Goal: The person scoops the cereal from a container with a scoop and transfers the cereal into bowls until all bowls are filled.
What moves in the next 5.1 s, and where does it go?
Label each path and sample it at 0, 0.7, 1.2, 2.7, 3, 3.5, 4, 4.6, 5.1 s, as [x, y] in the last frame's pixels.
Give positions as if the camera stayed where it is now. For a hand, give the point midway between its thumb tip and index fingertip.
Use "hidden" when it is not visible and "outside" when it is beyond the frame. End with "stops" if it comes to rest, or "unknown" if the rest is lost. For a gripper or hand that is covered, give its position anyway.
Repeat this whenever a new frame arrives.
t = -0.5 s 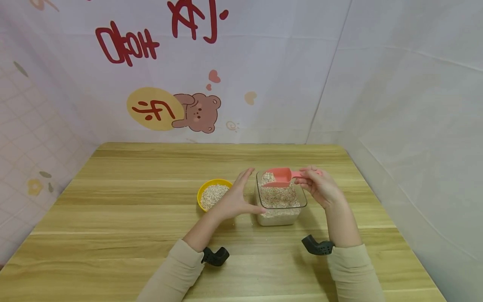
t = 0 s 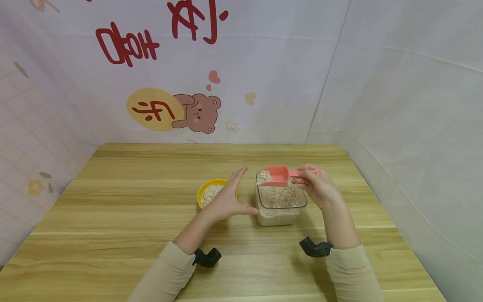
pink plastic scoop: [281, 175] [271, 177] [261, 178] [241, 177] [237, 177] [236, 175] [236, 175] [238, 176] [247, 174]
left hand: [253, 188] [236, 188] [223, 191] [210, 197] [210, 197] unknown
right hand: [300, 172] [288, 175] [279, 175] [254, 171] [248, 170] [245, 169] [246, 170] [251, 171] [263, 170]

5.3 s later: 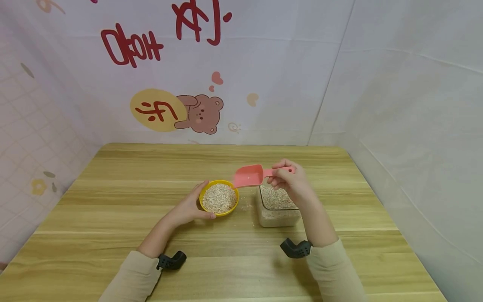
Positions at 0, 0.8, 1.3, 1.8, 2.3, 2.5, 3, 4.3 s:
pink plastic scoop: [256, 174] [282, 173] [287, 177] [284, 182] [280, 188] stops
right hand: [273, 172] [300, 171] [303, 174] [299, 179] [294, 183] [294, 184] [295, 186] [297, 188]

